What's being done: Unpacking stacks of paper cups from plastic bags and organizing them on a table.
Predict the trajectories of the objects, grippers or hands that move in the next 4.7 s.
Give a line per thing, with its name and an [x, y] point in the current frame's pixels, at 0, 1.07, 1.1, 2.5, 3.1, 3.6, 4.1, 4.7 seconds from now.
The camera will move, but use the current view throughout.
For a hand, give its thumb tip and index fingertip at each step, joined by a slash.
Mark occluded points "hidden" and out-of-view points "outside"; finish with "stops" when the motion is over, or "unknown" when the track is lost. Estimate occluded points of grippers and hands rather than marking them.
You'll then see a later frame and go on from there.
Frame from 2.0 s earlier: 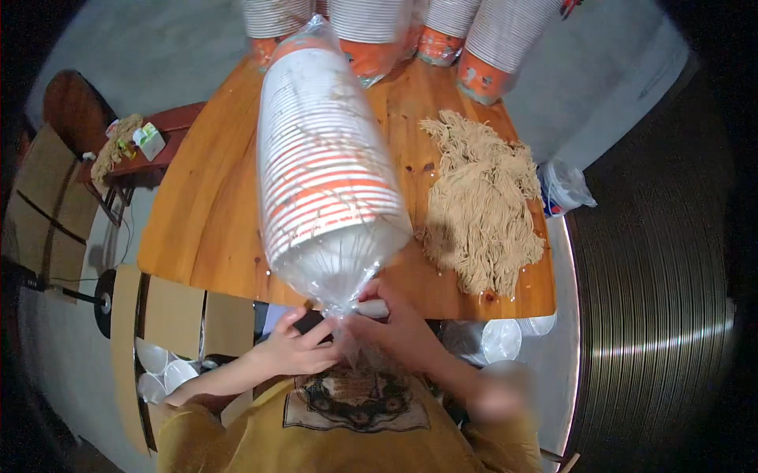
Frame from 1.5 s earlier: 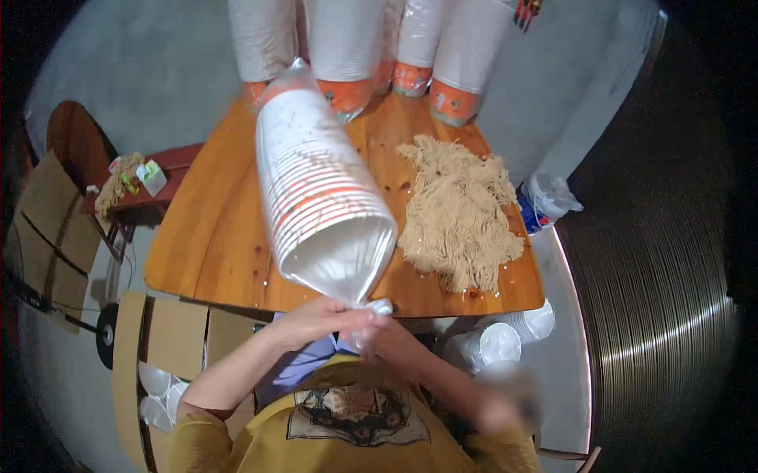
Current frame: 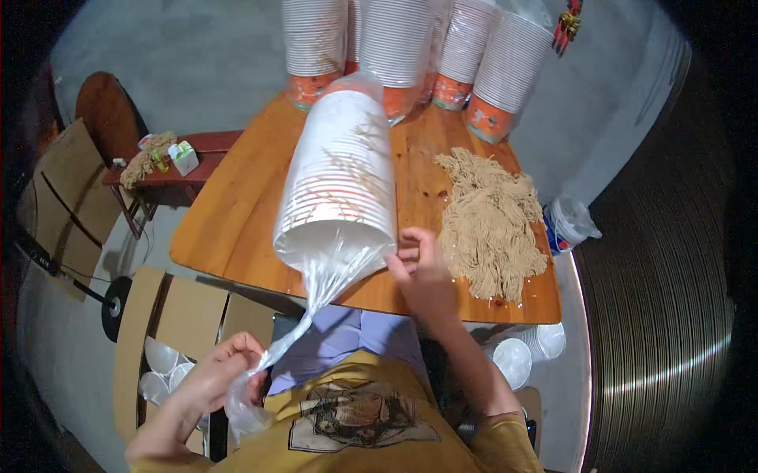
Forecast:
bagged stack of paper cups with twine handles: [340, 183] [365, 185] [364, 183] [342, 169] [342, 171] [351, 162] [366, 162] [371, 146]
left hand: [257, 358]/[261, 356] [356, 335]/[384, 343] [355, 336]/[381, 345] [308, 312]/[313, 297] [308, 265]/[327, 278] [308, 263]/[337, 277] [331, 291]/[342, 287] [341, 282]/[350, 260]
right hand: [393, 256]/[409, 231] [360, 386]/[382, 407] [358, 393]/[373, 411] [359, 285]/[367, 288] [370, 252]/[347, 283] [375, 277]/[361, 299] [386, 274]/[380, 258] [399, 240]/[392, 222]

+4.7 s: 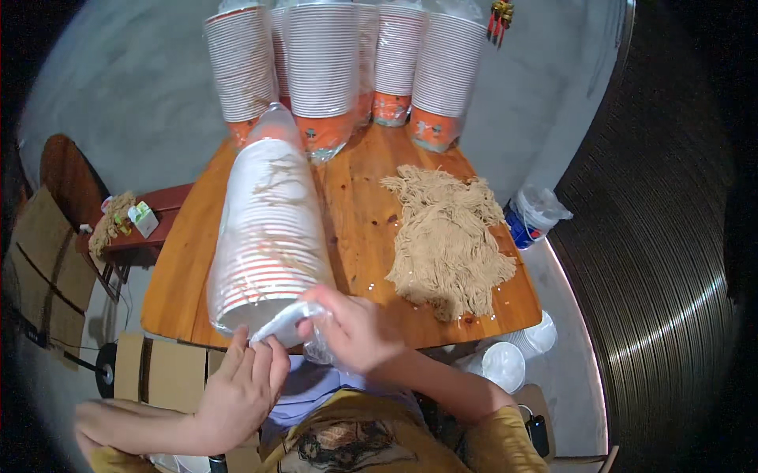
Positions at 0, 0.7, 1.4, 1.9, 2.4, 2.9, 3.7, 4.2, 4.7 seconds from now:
bagged stack of paper cups with twine handles: [270, 225] [296, 239] [265, 238] [324, 227] [343, 236] [259, 262] [225, 292] [182, 355] hidden
left hand: [268, 371]/[270, 350] [295, 358]/[312, 344] [264, 347]/[286, 347] [230, 340]/[274, 333] [242, 347]/[302, 346] [248, 368]/[294, 340] [270, 386]/[268, 377] [241, 426]/[231, 430] unknown
right hand: [317, 322]/[305, 304] [338, 323]/[327, 314] [328, 368]/[326, 359] [301, 360]/[300, 344] [336, 356]/[340, 346] [295, 357]/[300, 345] [282, 352]/[278, 344] [241, 402]/[218, 392] unknown

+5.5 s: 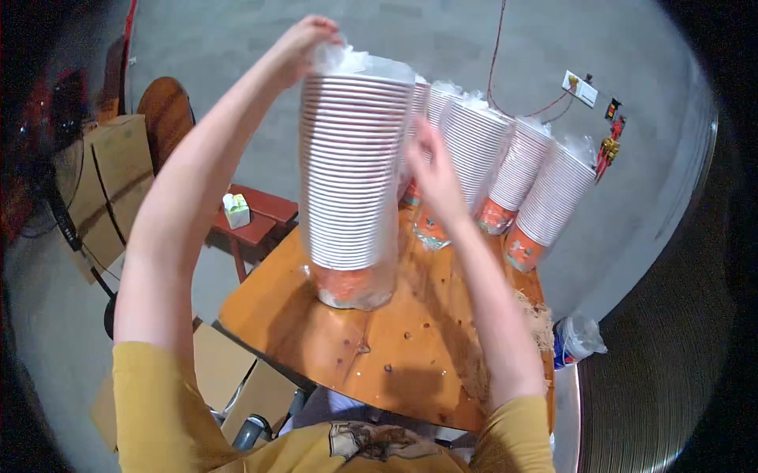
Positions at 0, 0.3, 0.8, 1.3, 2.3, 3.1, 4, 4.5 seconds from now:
bagged stack of paper cups with twine handles: [354, 183] [357, 179] [416, 192] [507, 187] [499, 187] [506, 186] stops
stack of orange trick-or-treat paper cups: [464, 166] [464, 166] [464, 166] [464, 166] [457, 170] [450, 170] [427, 177] [380, 289]
clear plastic bag: [464, 166] [464, 166] [464, 166] [464, 166] [457, 170] [450, 170] [427, 177] [380, 289]
left hand: [327, 34]/[328, 28] [306, 76]/[306, 64] [407, 250]/[386, 218] [500, 230]/[479, 202] [427, 187]/[419, 183] [425, 170]/[430, 174] [410, 192]/[414, 194] [352, 244]/[372, 228]
right hand: [397, 147]/[405, 122] [377, 226]/[404, 198] [461, 230]/[471, 217] [497, 225]/[521, 221] [484, 209]/[496, 214] [470, 188]/[462, 193] [492, 217]/[485, 214] [459, 290]/[472, 267]

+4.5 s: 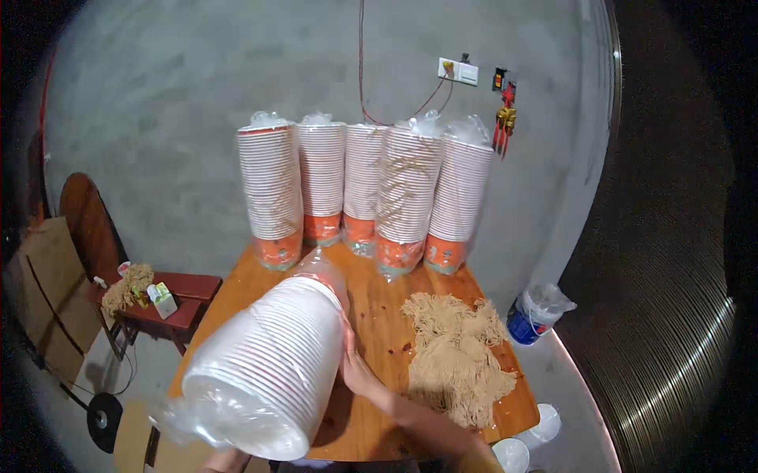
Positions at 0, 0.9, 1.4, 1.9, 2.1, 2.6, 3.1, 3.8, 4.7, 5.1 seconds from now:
bagged stack of paper cups with twine handles: [406, 199] [406, 199] [420, 199] [389, 192] [381, 194] [399, 199] [404, 202] [405, 196] [401, 202] [401, 202]
stack of orange trick-or-treat paper cups: [278, 355] [329, 335] [329, 335] [329, 335] [329, 335] [329, 335] [329, 335] [329, 335] [314, 354] [328, 356]
clear plastic bag: [278, 355] [329, 335] [329, 335] [329, 335] [329, 335] [329, 335] [329, 335] [329, 335] [314, 354] [328, 356]
left hand: [217, 328]/[232, 305] [283, 310]/[288, 295] [453, 169]/[451, 144] [419, 152]/[409, 146] [399, 152]/[388, 149] [423, 149]/[416, 143] [422, 155]/[417, 146] [412, 227]/[388, 206] [290, 401]/[275, 358] [279, 416]/[274, 386]
right hand: [334, 347]/[341, 318] [438, 341]/[433, 324] [489, 310]/[485, 304] [483, 307]/[480, 300] [479, 309]/[474, 304] [476, 269]/[474, 263] [451, 270]/[447, 269] [452, 281]/[447, 281] [354, 429]/[357, 392] [367, 443]/[369, 439]

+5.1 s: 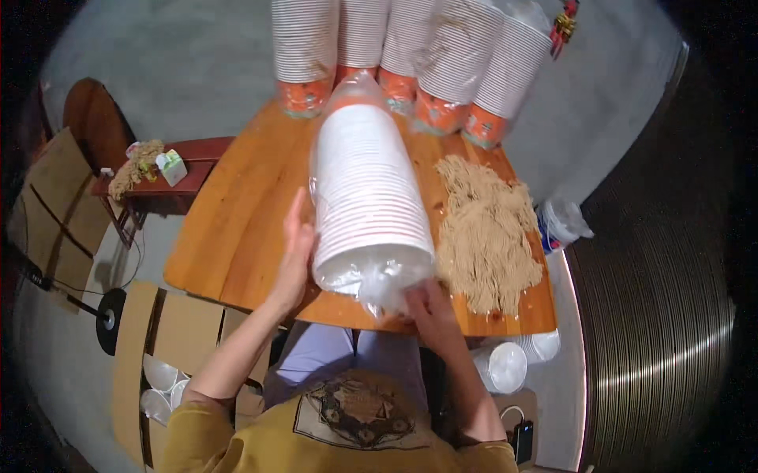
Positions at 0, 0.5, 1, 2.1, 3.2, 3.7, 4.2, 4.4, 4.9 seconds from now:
stack of orange trick-or-treat paper cups: [365, 195] [383, 214] [381, 206] [353, 157] outside outside [465, 75] [458, 39] [436, 13]
clear plastic bag: [365, 195] [384, 233] [389, 275] [355, 174] [423, 13] [454, 4] [484, 19] outside outside
left hand: [309, 224]/[306, 192] [371, 341]/[381, 316] [370, 310]/[382, 303] [303, 138]/[331, 165] outside outside [365, 55]/[376, 56] outside/[413, 5] unknown
right hand: [412, 295]/[413, 292] [406, 334]/[410, 325] [409, 450]/[411, 435] [404, 147]/[380, 163] outside/[453, 0] outside [485, 98]/[471, 94] [518, 63]/[497, 58] outside

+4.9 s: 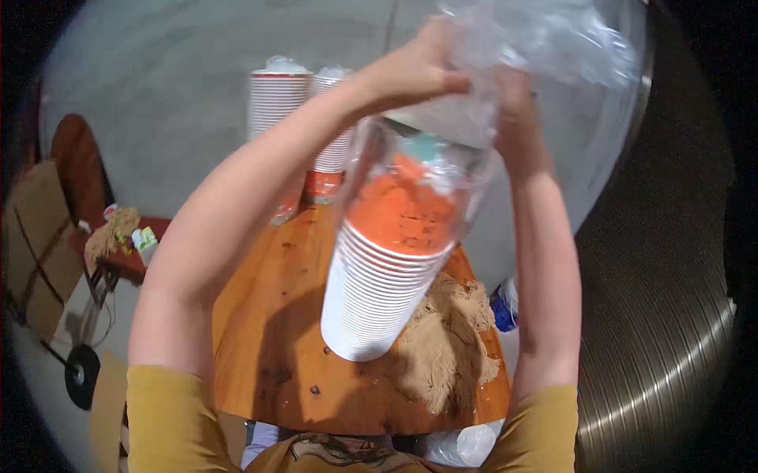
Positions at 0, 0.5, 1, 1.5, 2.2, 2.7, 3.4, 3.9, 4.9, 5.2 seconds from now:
stack of orange trick-or-treat paper cups: [391, 242] [346, 258] [349, 206] [394, 220] [373, 203] [395, 232] [396, 234] [400, 232] stops
clear plastic bag: [497, 65] [310, 160] [314, 213] [324, 195] stops
left hand: [477, 91]/[482, 33] [288, 209]/[290, 198] [307, 234]/[317, 221] [308, 199]/[308, 197] [307, 201]/[307, 193] [333, 307]/[331, 260] unknown
right hand: [471, 82]/[468, 66] [404, 176]/[424, 136] [389, 158]/[411, 134] [461, 181]/[452, 171] [407, 165]/[443, 142] [369, 311]/[411, 273] [373, 343]/[413, 300] [385, 337]/[424, 300] stops

